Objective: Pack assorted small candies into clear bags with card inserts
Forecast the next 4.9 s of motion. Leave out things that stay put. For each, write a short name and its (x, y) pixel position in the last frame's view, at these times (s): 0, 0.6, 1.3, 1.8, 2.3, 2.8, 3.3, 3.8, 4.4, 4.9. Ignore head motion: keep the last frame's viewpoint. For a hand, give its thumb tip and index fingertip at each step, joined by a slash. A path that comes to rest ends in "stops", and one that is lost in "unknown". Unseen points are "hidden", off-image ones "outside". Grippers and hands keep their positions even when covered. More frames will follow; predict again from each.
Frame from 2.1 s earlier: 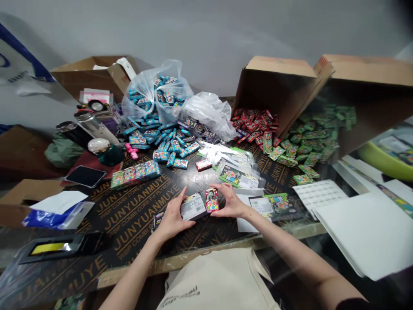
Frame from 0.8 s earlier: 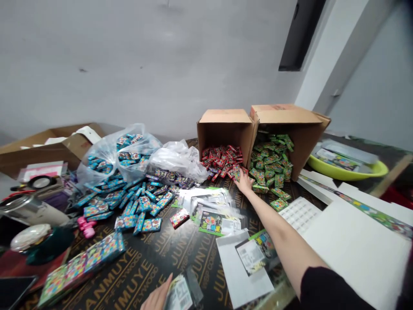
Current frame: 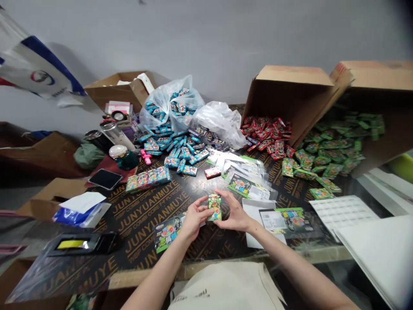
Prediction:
clear bag with printed card insert: (170, 231) (190, 223) (192, 222) (205, 216) (212, 236) (211, 236) (227, 230) stops
green candy pack: (214, 208) (214, 216) (219, 214) hidden hidden hidden hidden hidden hidden hidden
left hand: (211, 210)/(205, 196) (199, 234)/(196, 199) (200, 234)/(193, 196) (213, 212)/(195, 192) (203, 207)/(204, 204) (210, 206)/(209, 205) (220, 209)/(223, 208) (222, 207)/(230, 204) stops
right hand: (219, 222)/(217, 191) (219, 233)/(213, 201) (224, 226)/(218, 194) (222, 195)/(225, 182) (221, 196)/(219, 191) unknown

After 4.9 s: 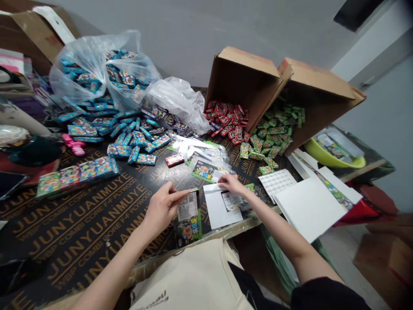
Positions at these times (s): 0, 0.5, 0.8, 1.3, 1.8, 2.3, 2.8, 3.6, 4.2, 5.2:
clear bag with printed card insert: (188, 218) (188, 218) (188, 217) (188, 217) (186, 220) (177, 228) (170, 236) (183, 224) (158, 218) (158, 232)
left hand: (182, 196)/(191, 192) (181, 197)/(191, 192) (181, 197)/(191, 192) (182, 197)/(190, 192) (181, 197)/(189, 192) (182, 198)/(184, 197) (180, 200)/(183, 199) (179, 201)/(176, 196) (173, 235)/(181, 215) (168, 198)/(170, 194)
right hand: (220, 185)/(220, 184) (220, 185)/(220, 185) (219, 185)/(217, 183) (219, 186)/(220, 185) (217, 185)/(216, 187) (215, 178)/(215, 178) (183, 196)/(186, 197) (193, 182)/(193, 175) (226, 184)/(227, 183) (181, 188)/(187, 180)

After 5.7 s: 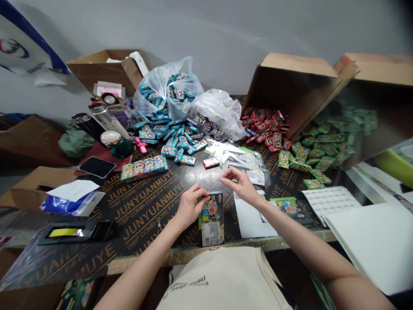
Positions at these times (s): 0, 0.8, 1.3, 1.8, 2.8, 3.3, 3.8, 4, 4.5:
clear bag with printed card insert: (212, 219) (211, 220) (146, 168) (142, 165) stops
clear bag with printed card insert: (247, 176) (247, 176) (247, 176) (246, 172) (204, 210) (202, 210) (208, 201) (216, 208) (220, 212)
left hand: (209, 197)/(212, 197) (211, 198)/(206, 198) (164, 172)/(163, 160) (173, 173)/(167, 161) (207, 205)/(215, 196) (203, 196)/(208, 197) (201, 194)/(202, 198) (211, 208)/(211, 205) (207, 189)/(209, 186)
right hand: (222, 181)/(224, 180) (209, 193)/(214, 191) (226, 185)/(226, 176) (247, 171)/(251, 165) (209, 203)/(216, 192) (211, 190)/(215, 168) (214, 215)/(209, 202) (219, 190)/(217, 184) (224, 185)/(220, 185)

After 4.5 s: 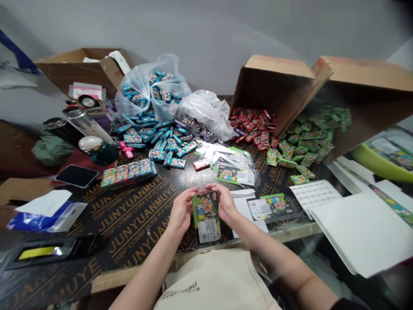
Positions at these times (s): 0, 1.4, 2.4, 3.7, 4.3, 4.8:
clear bag with printed card insert: (206, 218) (170, 222) (169, 218) (187, 210) (174, 223) (174, 223)
blue candy pack: (179, 163) (175, 165) (201, 202) hidden hidden hidden
purple candy pack: hidden hidden hidden (240, 127) (199, 175) (200, 195)
left hand: (195, 193)/(198, 190) (152, 212)/(147, 208) (184, 229)/(180, 195) (185, 213)/(184, 193) (194, 177)/(193, 172) (200, 198)/(199, 199)
right hand: (214, 188)/(209, 188) (178, 169)/(176, 157) (205, 215)/(201, 190) (237, 131)/(236, 127) (203, 185)/(209, 154) (205, 211)/(202, 179)

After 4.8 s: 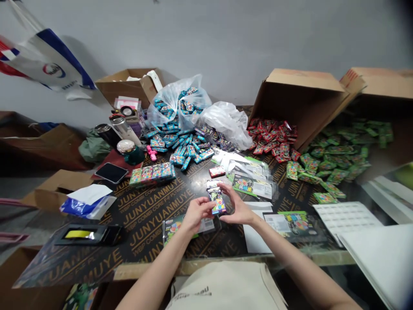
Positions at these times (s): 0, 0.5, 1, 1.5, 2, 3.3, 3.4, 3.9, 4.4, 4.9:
clear bag with printed card insert: (187, 227) (192, 223) (194, 220) (183, 229) (194, 222) (203, 218) (198, 221) (198, 221) (205, 220) (210, 215)
purple candy pack: (217, 201) (224, 208) (224, 205) (213, 213) (220, 215) hidden hidden hidden hidden hidden
red candy pack: (217, 171) (217, 171) (217, 171) (217, 171) (217, 171) (212, 173) (209, 181) (223, 206) (228, 219) (232, 210)
left hand: (217, 203)/(215, 205) (201, 233)/(202, 201) (204, 234)/(201, 200) (212, 211)/(221, 212) (203, 234)/(201, 202) (209, 217)/(204, 199) (200, 201)/(196, 191) (225, 207)/(229, 206) (206, 231)/(207, 201) (210, 226)/(208, 195)
right hand: (221, 217)/(220, 185) (226, 221)/(227, 196) (226, 217)/(229, 192) (220, 229)/(218, 196) (225, 229)/(219, 201) (211, 179)/(213, 161) (210, 191)/(208, 169) (227, 224)/(228, 190) (233, 236)/(228, 201) (236, 228)/(232, 194)

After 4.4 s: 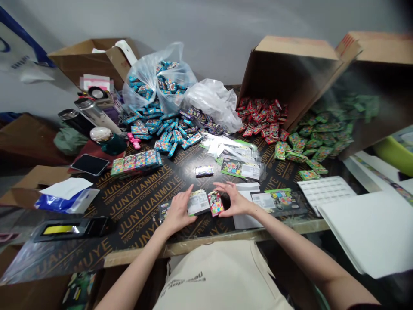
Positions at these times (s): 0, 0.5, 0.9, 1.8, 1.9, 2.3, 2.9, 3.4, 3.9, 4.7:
clear bag with printed card insert: (189, 206) (194, 200) (198, 197) (189, 202) (189, 202) (189, 202) (189, 203) (208, 206) (208, 208) (212, 206)
red candy pack: (216, 202) (220, 192) hidden hidden hidden hidden hidden hidden hidden hidden
green candy pack: hidden hidden hidden (256, 145) (229, 178) (206, 190) (210, 196) hidden hidden hidden
left hand: (193, 216)/(193, 187) (197, 210)/(193, 181) (200, 205)/(195, 178) (196, 189)/(195, 182) (203, 187)/(208, 187) (206, 192)/(208, 194) (196, 213)/(193, 182) (194, 184)/(200, 184) (201, 184)/(201, 185) (205, 184)/(207, 183)
right hand: (220, 218)/(214, 185) (222, 210)/(217, 178) (218, 203)/(220, 175) (256, 160)/(260, 144) (237, 181)/(230, 160) (211, 203)/(207, 175) (213, 212)/(208, 180) (209, 176)/(214, 169) (215, 180)/(214, 181) (233, 188)/(232, 175)

